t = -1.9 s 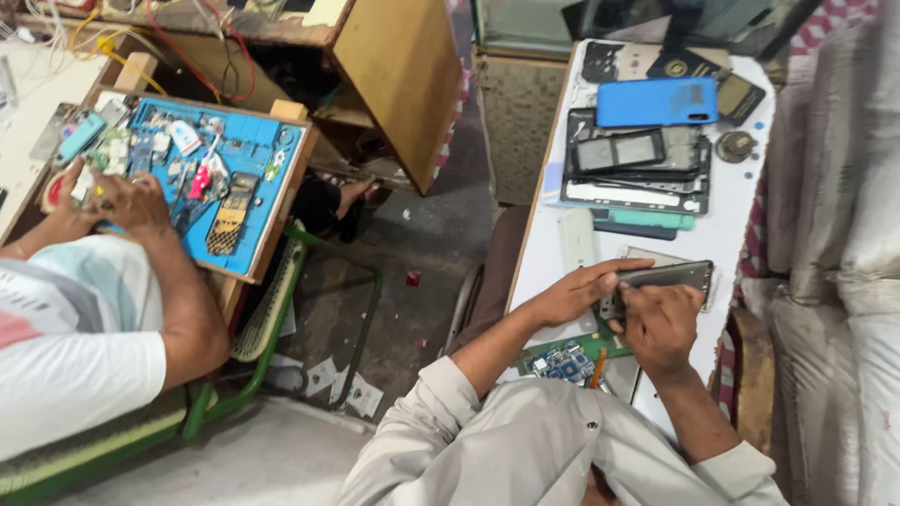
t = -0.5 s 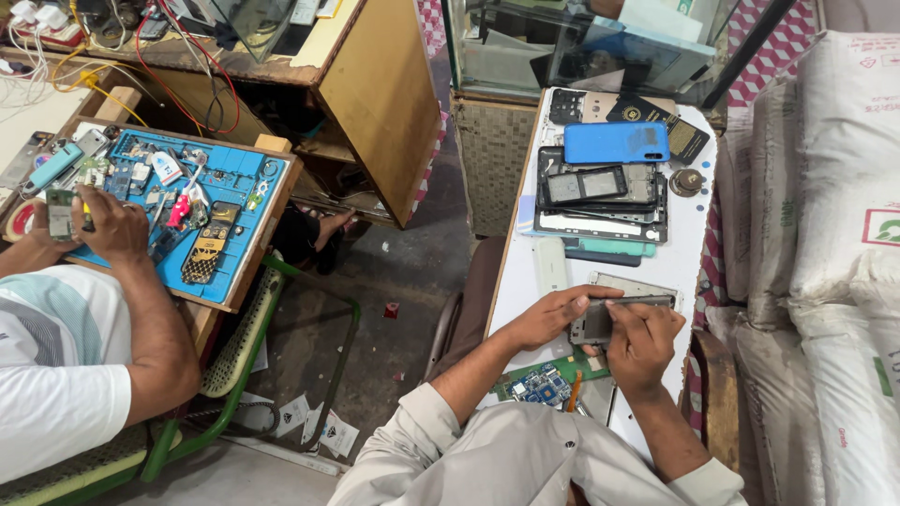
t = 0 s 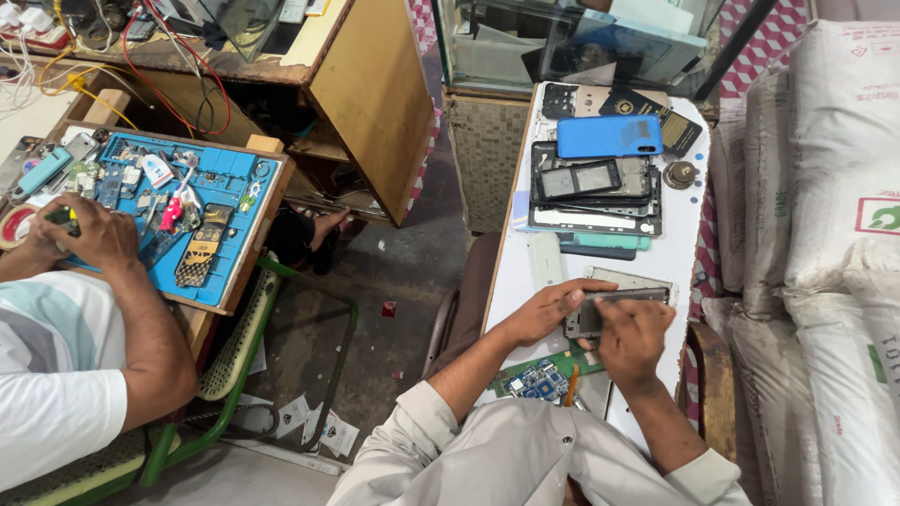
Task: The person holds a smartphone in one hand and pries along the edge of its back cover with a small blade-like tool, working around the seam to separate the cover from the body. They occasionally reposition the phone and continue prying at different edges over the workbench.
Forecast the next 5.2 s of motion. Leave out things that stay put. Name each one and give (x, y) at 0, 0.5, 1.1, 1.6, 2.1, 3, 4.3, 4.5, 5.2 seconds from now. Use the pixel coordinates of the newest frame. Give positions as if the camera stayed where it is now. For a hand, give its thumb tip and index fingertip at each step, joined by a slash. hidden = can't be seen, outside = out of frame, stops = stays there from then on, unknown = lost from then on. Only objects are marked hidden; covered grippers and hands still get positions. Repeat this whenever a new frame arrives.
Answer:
dark gray smartphone: (616, 311) (613, 308) (615, 300) (616, 300) (617, 300) (617, 303) (616, 302) (615, 304) (613, 293)
right hand: (611, 315)/(599, 302) (592, 322)/(585, 313) (605, 312)/(601, 301) (600, 316)/(592, 305) (604, 314)/(599, 301) (600, 314)/(594, 304) (604, 310)/(598, 302) (599, 313)/(594, 306) (608, 305)/(605, 297)

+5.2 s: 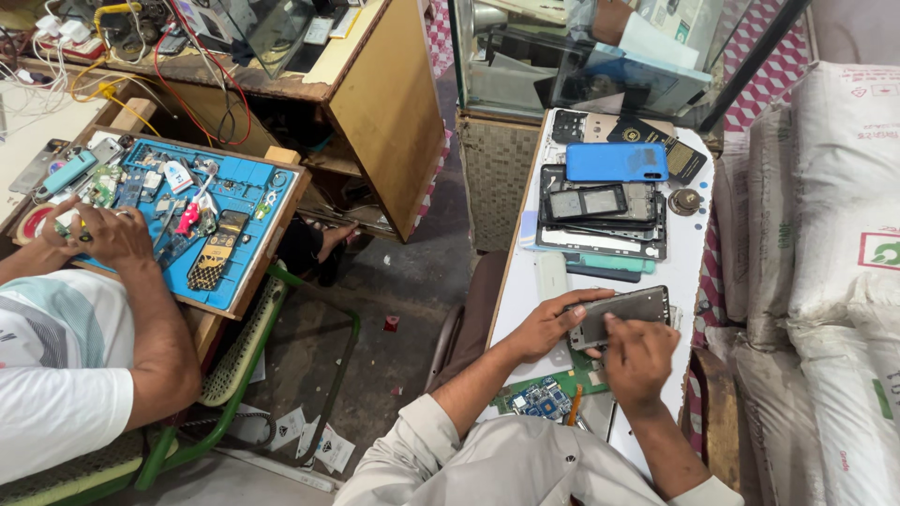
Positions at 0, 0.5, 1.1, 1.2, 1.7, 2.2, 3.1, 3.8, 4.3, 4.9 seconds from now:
thin metal pry tool: hidden hidden (607, 338) (619, 333) (614, 336) (628, 343) (607, 346) (625, 345) (614, 346) (624, 344)

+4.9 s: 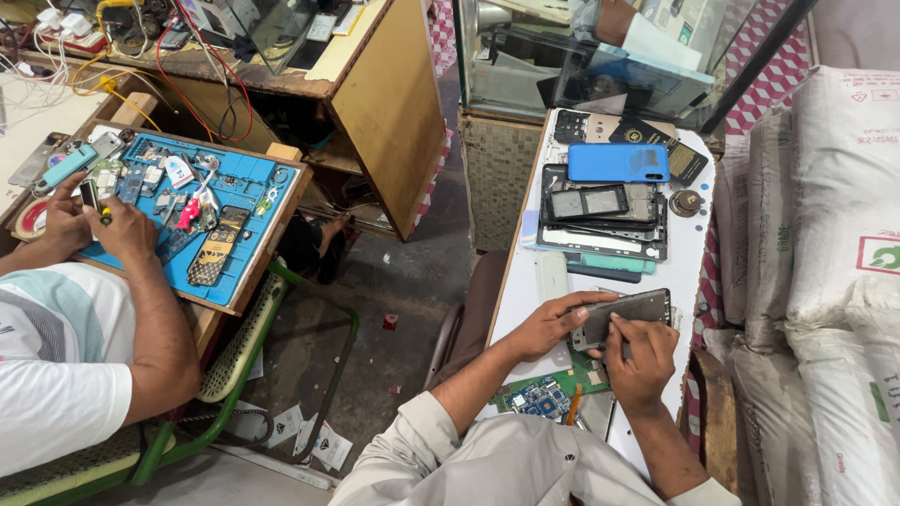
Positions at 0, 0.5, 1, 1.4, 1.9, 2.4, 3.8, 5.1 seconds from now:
thin metal pry tool: (624, 344) (621, 346) (613, 347) (613, 348) (616, 348) (620, 346) (615, 345) (672, 312)
right hand: (612, 324)/(613, 318) (609, 327)/(610, 320) (603, 328)/(602, 322) (605, 329)/(602, 321) (606, 329)/(605, 321) (607, 326)/(609, 320) (605, 330)/(605, 321) (662, 318)/(660, 314)

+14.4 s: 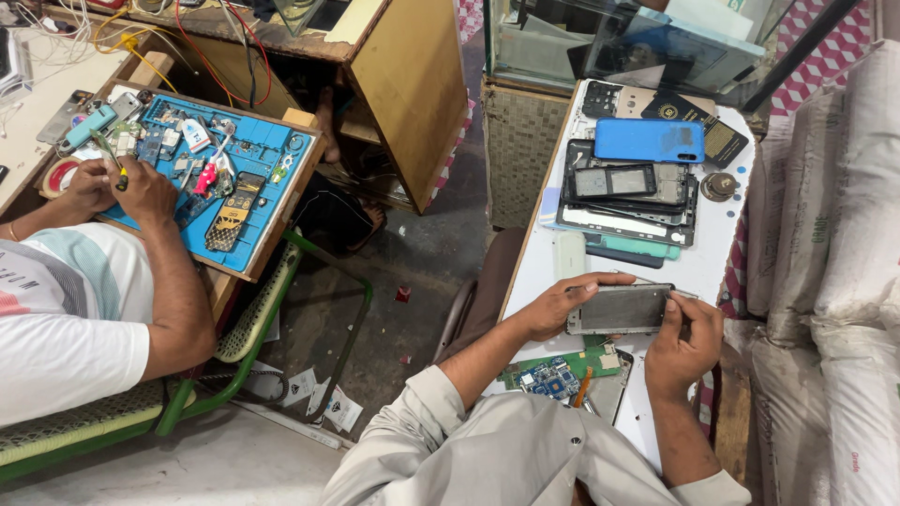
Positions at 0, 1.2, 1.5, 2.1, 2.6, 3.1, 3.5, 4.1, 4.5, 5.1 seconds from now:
thin metal pry tool: (688, 295) (648, 323) (648, 324) (650, 324) (650, 323) (648, 324) (647, 324) (646, 324) (647, 324) (624, 335)
right hand: (670, 303)/(672, 297) (636, 307)/(639, 300) (637, 307)/(638, 299) (637, 307)/(641, 299) (637, 307)/(640, 299) (636, 307)/(638, 300) (635, 307)/(638, 301) (634, 308)/(638, 300) (634, 308)/(637, 301) (623, 315)/(625, 311)

